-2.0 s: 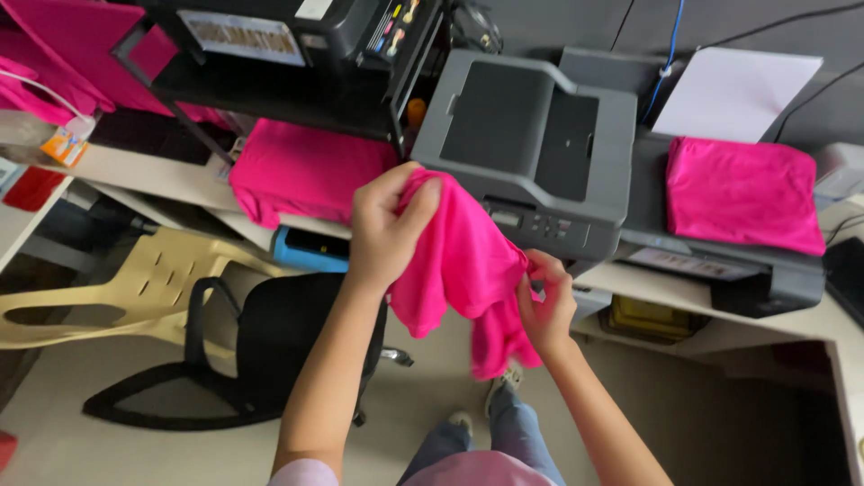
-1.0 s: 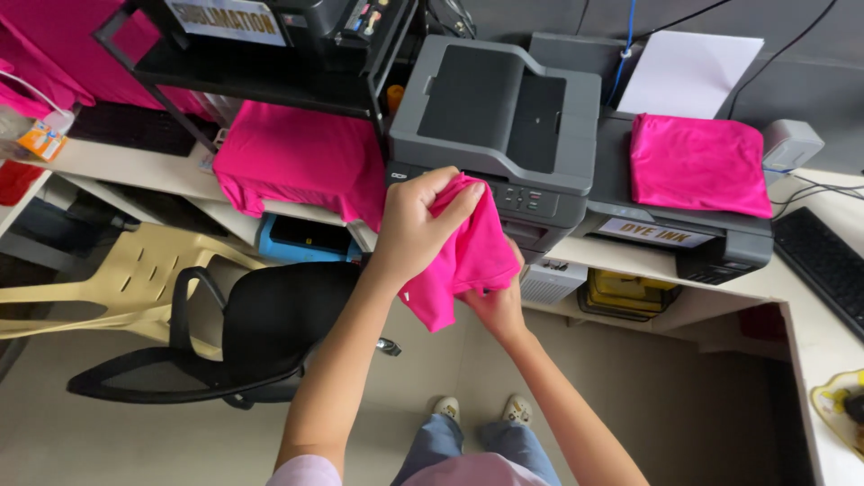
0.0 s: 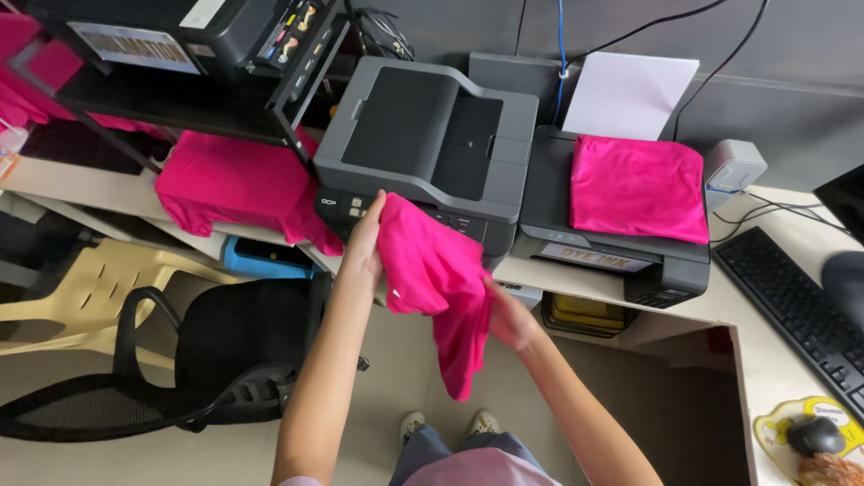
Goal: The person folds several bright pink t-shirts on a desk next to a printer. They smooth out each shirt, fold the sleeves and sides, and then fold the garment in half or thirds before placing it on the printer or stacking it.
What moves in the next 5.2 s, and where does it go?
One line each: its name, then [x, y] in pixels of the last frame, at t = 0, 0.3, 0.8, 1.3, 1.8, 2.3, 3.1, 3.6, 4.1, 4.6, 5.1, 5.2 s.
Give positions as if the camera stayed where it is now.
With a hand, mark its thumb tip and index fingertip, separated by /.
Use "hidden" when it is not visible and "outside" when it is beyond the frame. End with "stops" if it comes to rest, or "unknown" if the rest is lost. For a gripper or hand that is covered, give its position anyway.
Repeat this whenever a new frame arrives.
bright pink t-shirt: [435, 277] [440, 253] [447, 255] [454, 254] [443, 241] [451, 242] [440, 244] [459, 250] [471, 246] [455, 217] [431, 171] [428, 167]
left hand: [382, 191]/[402, 200] [405, 191]/[416, 193] [431, 179]/[416, 196] [464, 173]/[435, 193] [429, 161]/[404, 184] [465, 148]/[434, 172] [458, 160]/[422, 180] [424, 186]/[429, 168] [417, 224]/[430, 211] [386, 154]/[440, 146] [363, 80]/[394, 85] [364, 73]/[388, 81]
right hand: [486, 279]/[461, 279] [516, 258]/[499, 253] [518, 258]/[515, 262] [472, 299]/[469, 258] [517, 254]/[518, 258] [491, 275]/[491, 266] [487, 237]/[483, 239] [518, 239]/[509, 237] [531, 234]/[533, 232] [504, 129]/[483, 130] [483, 60]/[478, 58] [484, 49]/[484, 42]

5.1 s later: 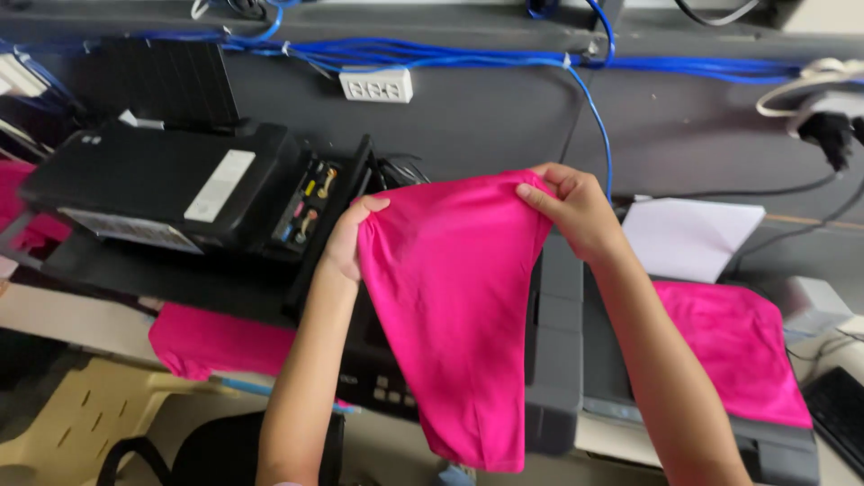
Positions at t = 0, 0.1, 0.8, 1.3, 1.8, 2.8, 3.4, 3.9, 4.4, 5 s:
bright pink t-shirt: [462, 304] [457, 297] [452, 272] [456, 284] [453, 255] [433, 200] [431, 238] [432, 295] [440, 275] [441, 274]
left hand: [382, 199]/[416, 200] [382, 189]/[408, 193] [407, 158]/[423, 151] [408, 200]/[404, 180] [399, 157]/[388, 146] [347, 126]/[356, 125] [358, 275]/[364, 263] [378, 377]/[379, 372] [379, 225]/[383, 227] [384, 226]/[375, 220]
right hand: [521, 186]/[514, 179] [521, 171]/[519, 160] [532, 148]/[516, 141] [506, 178]/[501, 162] [493, 140]/[499, 129] [490, 126]/[490, 114] [514, 277]/[499, 252] [519, 374]/[508, 353] [488, 224]/[481, 225] [478, 230]/[500, 227]

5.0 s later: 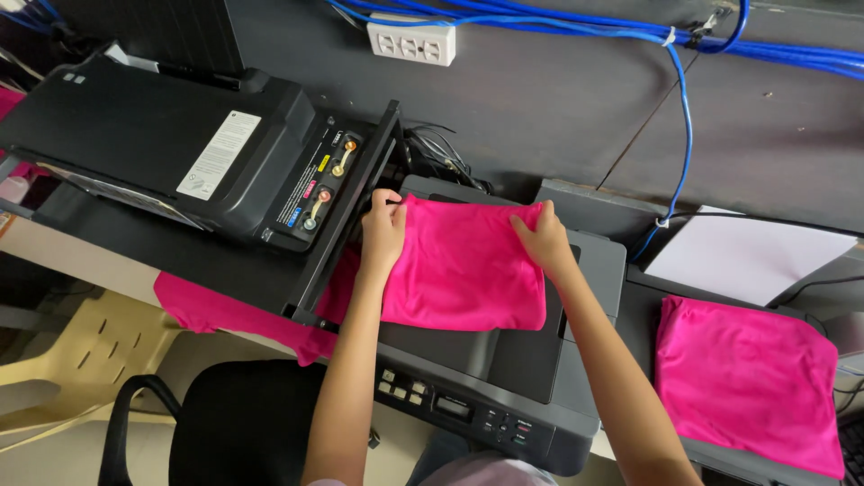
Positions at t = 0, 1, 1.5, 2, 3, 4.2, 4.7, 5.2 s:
bright pink t-shirt: [464, 265] [471, 256] [463, 269] [466, 267] [471, 275] [755, 379] [729, 365] [735, 374]
left hand: [403, 205]/[394, 197] [412, 240]/[394, 245] [382, 260]/[376, 258] [418, 196]/[403, 205] [444, 248]/[427, 223] [701, 351]/[691, 307] [675, 370]/[679, 343] [685, 352]/[687, 320]
right hand: [512, 217]/[538, 214] [537, 230]/[537, 223] [515, 284]/[529, 284] [487, 210]/[493, 200] [508, 273]/[552, 245] [834, 381]/[825, 368] [780, 396]/[806, 368] [785, 360]/[818, 341]

